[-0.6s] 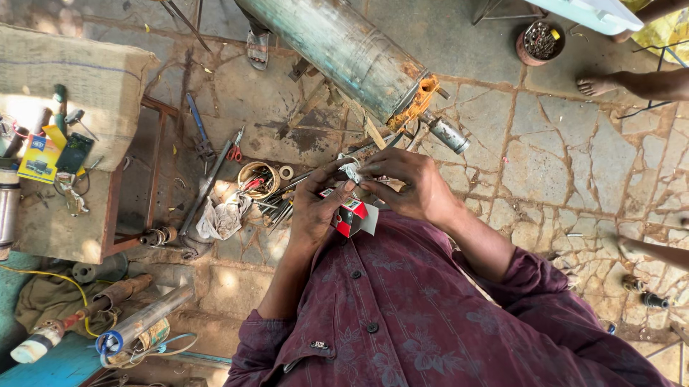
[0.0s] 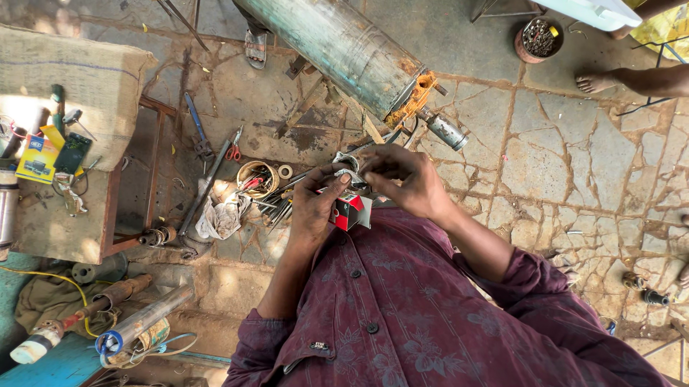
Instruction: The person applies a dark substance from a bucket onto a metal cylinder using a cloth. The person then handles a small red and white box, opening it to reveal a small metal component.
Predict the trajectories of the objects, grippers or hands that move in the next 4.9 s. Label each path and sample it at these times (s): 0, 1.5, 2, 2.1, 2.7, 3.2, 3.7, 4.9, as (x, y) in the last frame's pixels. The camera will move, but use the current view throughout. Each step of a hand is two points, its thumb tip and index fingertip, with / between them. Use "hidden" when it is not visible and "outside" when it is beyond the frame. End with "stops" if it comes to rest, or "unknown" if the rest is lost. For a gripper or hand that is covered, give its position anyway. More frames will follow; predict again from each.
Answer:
right hand: (370, 181)/(364, 166) (370, 181)/(370, 173) (366, 175)/(367, 165) (368, 168)/(371, 165) (361, 158)/(362, 157) (360, 169)/(362, 157) stops

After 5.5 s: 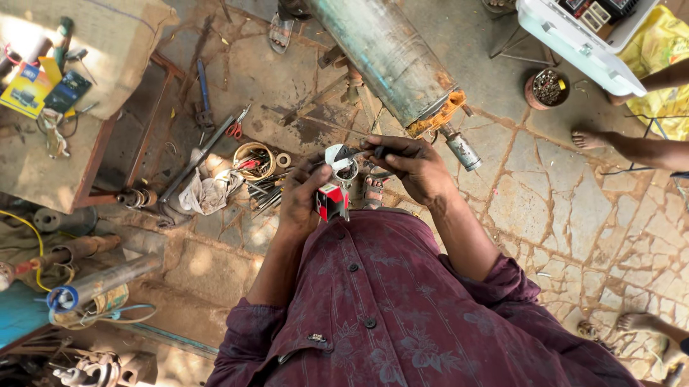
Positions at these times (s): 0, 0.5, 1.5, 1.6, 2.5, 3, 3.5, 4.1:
small red and white cardboard box: (332, 201) (345, 209) (334, 209) (340, 198) (340, 186) (340, 178) (352, 212) (354, 200)
small metal component in white wrapper: (341, 162) (350, 167) (341, 176) (341, 168) (356, 167) (363, 167) (375, 148) (364, 156)
left hand: (328, 171)/(329, 153) (346, 175)/(346, 160) (335, 171)/(344, 161) (333, 167)/(340, 161) (370, 143)/(370, 124) (323, 148)/(316, 134) (355, 164)/(358, 162) (355, 162)/(349, 154)
right hand: (389, 161)/(375, 141) (370, 170)/(364, 152) (350, 178)/(347, 167) (350, 178)/(347, 167) (359, 183)/(345, 162) (361, 176)/(368, 170) (381, 156)/(392, 145) (373, 166)/(378, 155)

